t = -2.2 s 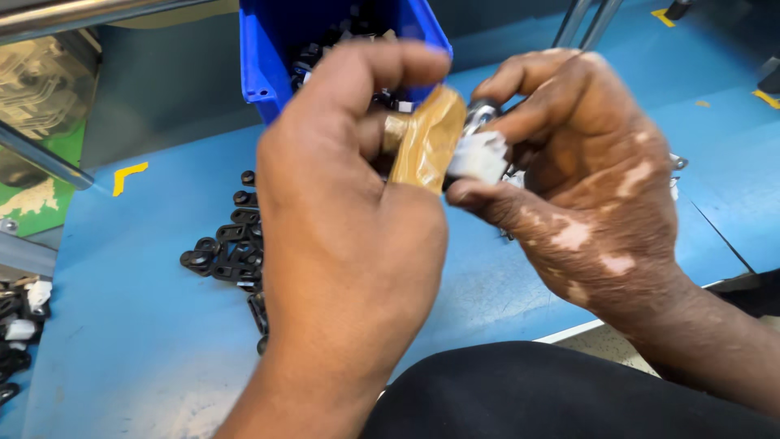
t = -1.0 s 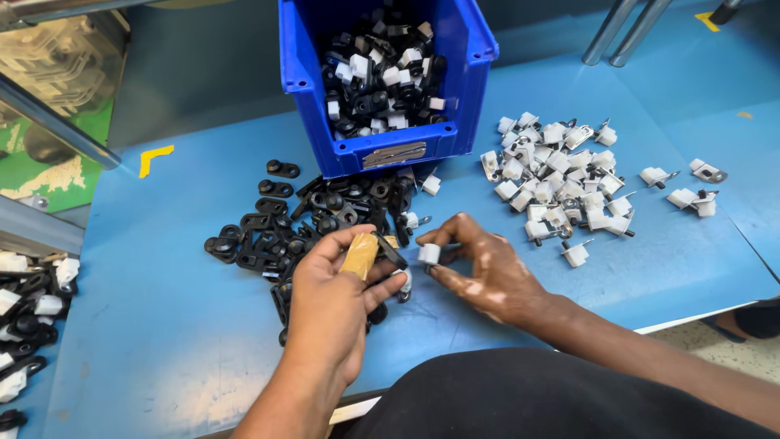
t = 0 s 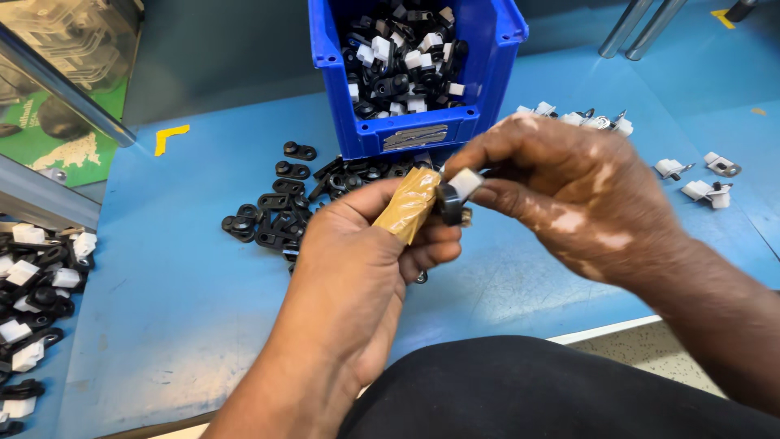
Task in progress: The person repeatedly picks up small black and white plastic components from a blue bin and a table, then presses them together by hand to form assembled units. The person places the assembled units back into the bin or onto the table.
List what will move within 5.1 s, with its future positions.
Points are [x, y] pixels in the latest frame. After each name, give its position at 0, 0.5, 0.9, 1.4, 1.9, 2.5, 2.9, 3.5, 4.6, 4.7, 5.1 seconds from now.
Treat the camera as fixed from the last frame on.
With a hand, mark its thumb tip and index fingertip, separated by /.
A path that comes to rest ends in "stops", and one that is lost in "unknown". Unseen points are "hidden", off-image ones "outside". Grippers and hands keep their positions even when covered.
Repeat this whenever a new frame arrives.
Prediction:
white plastic block with metal tab: [464, 184] [473, 159] [491, 131] [502, 121] [462, 161] [563, 145] [521, 151] hidden hidden hidden hidden
black oval plastic piece: [448, 205] [448, 200] [462, 176] [436, 144] [436, 173] [563, 87] [505, 124] hidden hidden hidden hidden
white plastic block with metal tab: [422, 276] [422, 276] [422, 276] [422, 276] [422, 276] [422, 276] [422, 276] [422, 276] [473, 167] [471, 133] [479, 118]
black oval plastic piece: hidden hidden hidden hidden hidden hidden hidden hidden [447, 175] [477, 178] [448, 135]
left hand: [424, 201]/[440, 193] [436, 170]/[435, 140] [441, 157]/[435, 132] [423, 129]/[415, 102] [426, 127]/[407, 89] [502, 133]/[486, 72] [468, 189]/[450, 128] [390, 226]/[398, 200] [423, 177]/[445, 165] [431, 182]/[440, 134] [416, 184]/[424, 103]
right hand: [471, 193]/[460, 165] [461, 182]/[481, 124] [467, 160]/[504, 105] [472, 153]/[482, 118] [465, 192]/[476, 138] [517, 205]/[593, 99] [483, 221]/[518, 156] [423, 270]/[433, 231] [475, 171]/[463, 138] [480, 153]/[465, 116] [482, 150]/[498, 90]

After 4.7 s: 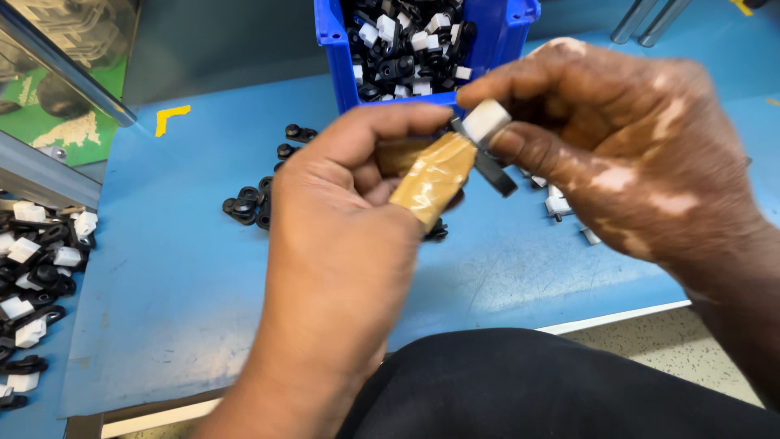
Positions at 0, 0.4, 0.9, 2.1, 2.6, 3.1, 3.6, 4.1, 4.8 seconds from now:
white plastic block with metal tab: [484, 122] [495, 106] [564, 74] [744, 91] [683, 125] [531, 248] hidden hidden hidden
black oval plastic piece: [490, 169] [460, 124] [529, 80] [722, 55] [705, 77] [516, 236] hidden hidden hidden
white plastic block with metal tab: [438, 196] [438, 196] [438, 196] [438, 196] [438, 196] [438, 196] [452, 188] [472, 178] [514, 149]
black oval plastic piece: hidden hidden hidden hidden hidden hidden [416, 203] [418, 213] [467, 175]
left hand: [441, 174]/[451, 124] [425, 176]/[434, 91] [528, 77]/[504, 30] [643, 81]/outside [615, 139]/[615, 34] [447, 247]/[456, 210] [431, 219]/[415, 199] [409, 250]/[432, 190] [438, 183]/[456, 153]
right hand: [492, 144]/[478, 104] [497, 139]/[514, 76] [531, 111]/[590, 47] [680, 156]/[766, 67] [636, 184]/[749, 101] [536, 252]/[527, 209] [450, 209]/[449, 192] [481, 201]/[479, 173] [515, 173]/[519, 131]

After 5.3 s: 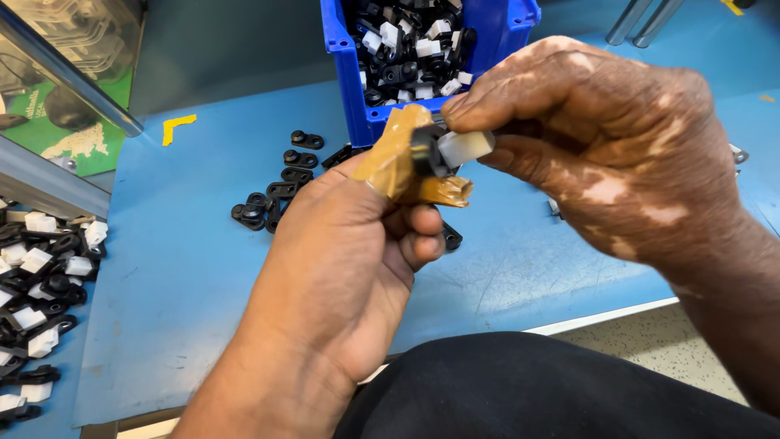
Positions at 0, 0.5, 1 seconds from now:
white plastic block with metal tab: [464, 148] [491, 78] [516, 91]
black oval plastic piece: [427, 151] [474, 124] [473, 105]
left hand: [409, 139]/[446, 140] [466, 132]/[452, 51] [430, 130]/[431, 89]
right hand: [480, 155]/[467, 118] [496, 109]/[482, 62] [497, 144]/[555, 66]

